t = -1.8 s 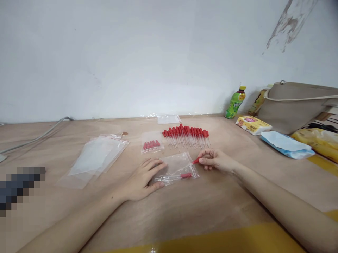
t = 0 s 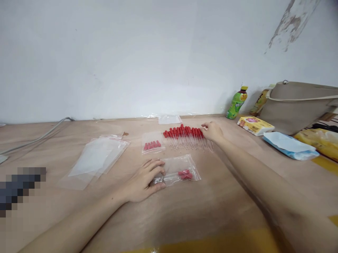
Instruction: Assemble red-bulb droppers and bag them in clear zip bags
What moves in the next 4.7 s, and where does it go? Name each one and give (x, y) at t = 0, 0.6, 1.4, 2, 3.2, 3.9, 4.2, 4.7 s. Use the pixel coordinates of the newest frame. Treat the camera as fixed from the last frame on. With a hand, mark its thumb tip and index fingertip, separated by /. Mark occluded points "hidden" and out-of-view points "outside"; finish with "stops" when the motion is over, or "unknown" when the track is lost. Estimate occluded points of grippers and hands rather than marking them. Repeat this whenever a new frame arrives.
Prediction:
red-bulb dropper: (204, 136) (205, 137) (189, 161) (177, 170) stops
red-bulb dropper: hidden hidden hidden hidden (206, 142) (202, 151) (196, 156) (181, 167)
left hand: (164, 184)/(165, 178) (164, 185)/(165, 176) (165, 185)/(170, 168) stops
right hand: (202, 129)/(202, 127) (201, 125)/(203, 127) (196, 159)/(198, 157) (189, 166)/(184, 164) (202, 140)/(208, 135) (201, 146)/(204, 148) (198, 150)/(202, 149) (190, 162)/(191, 162)

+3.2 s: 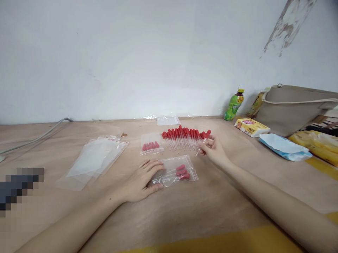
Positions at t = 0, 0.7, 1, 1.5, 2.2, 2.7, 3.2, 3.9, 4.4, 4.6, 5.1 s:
red-bulb dropper: (203, 143) (199, 152) (194, 157) (179, 168) (173, 168) stops
red-bulb dropper: hidden hidden hidden hidden (208, 141) (209, 141) (203, 145) (192, 154) (178, 163) (176, 163) (171, 166)
right hand: (199, 141)/(206, 137) (199, 148)/(201, 149) (196, 151)/(199, 150) (188, 163)/(189, 163) (195, 152)/(194, 151) (209, 138)/(211, 140) unknown

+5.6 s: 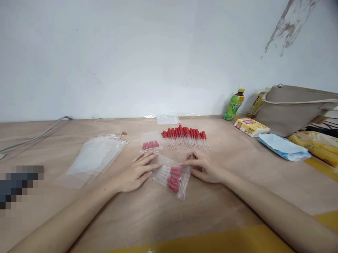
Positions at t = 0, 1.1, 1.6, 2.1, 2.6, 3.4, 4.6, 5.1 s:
clear zip bag: (171, 176) (159, 169) (136, 140) stops
clear zip bag: hidden hidden hidden (98, 156) (97, 149) (165, 168) (169, 169) (169, 170)
left hand: (152, 171)/(163, 163) (159, 167)/(155, 163) (138, 139)/(137, 134) (111, 144)/(104, 138) (101, 154)/(99, 159) (164, 185)/(171, 167) (162, 179)/(169, 168) (162, 179)/(169, 169)
right hand: (192, 169)/(181, 166) (184, 189)/(174, 174) (184, 175)/(177, 168) (183, 175)/(176, 169) (183, 174)/(176, 169) (187, 175)/(178, 169) (203, 132)/(207, 133) (201, 128)/(204, 130)

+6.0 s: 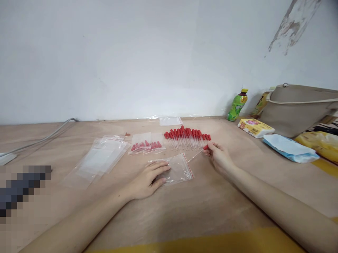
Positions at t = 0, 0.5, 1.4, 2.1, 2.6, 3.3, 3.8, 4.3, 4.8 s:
red-bulb dropper: (199, 153) (184, 168) (178, 177) stops
red-bulb dropper: hidden hidden hidden (211, 142) (211, 142) (215, 143) (197, 156) (189, 167) (176, 172)
right hand: (206, 141)/(208, 146) (193, 170)/(193, 166) (193, 168)/(189, 177) (209, 140)/(211, 139) (210, 141)/(211, 141) (214, 139)/(213, 132) (199, 154)/(206, 149) (197, 167)/(198, 165) (189, 170)/(186, 171)

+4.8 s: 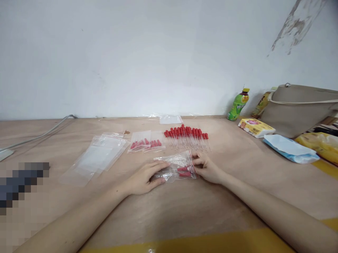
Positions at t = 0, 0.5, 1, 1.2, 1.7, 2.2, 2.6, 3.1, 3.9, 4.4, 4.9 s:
red-bulb dropper: (208, 141) (208, 141) (211, 136) (203, 148) (187, 159) (176, 168) stops
red-bulb dropper: hidden hidden hidden hidden hidden (205, 141) (205, 141) (208, 142) (199, 150) (184, 159) (179, 163)
right hand: (188, 169)/(186, 170) (209, 138)/(211, 136) (210, 134)/(213, 125) (204, 143)/(208, 135) (194, 159)/(192, 156) (188, 166)/(188, 167) (208, 141)/(208, 140) (208, 136)/(209, 135) (203, 143)/(206, 141) (191, 156)/(195, 155) (188, 162)/(188, 158)

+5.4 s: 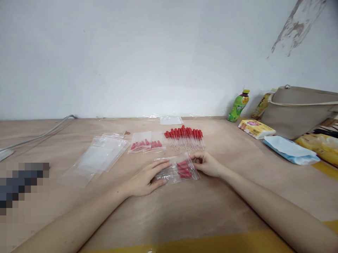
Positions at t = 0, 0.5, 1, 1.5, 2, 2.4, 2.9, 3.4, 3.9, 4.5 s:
red-bulb dropper: hidden (185, 133) (184, 131) (190, 131) (204, 151) (198, 154) (196, 156) (187, 162) (177, 163) (175, 164)
right hand: (187, 166)/(184, 166) (202, 138)/(202, 139) (182, 125)/(184, 127) (192, 118)/(193, 121) (211, 143)/(213, 147) (207, 146)/(209, 149) (205, 148)/(206, 152) (193, 163)/(193, 160) (186, 160)/(188, 160) (184, 161)/(184, 162)

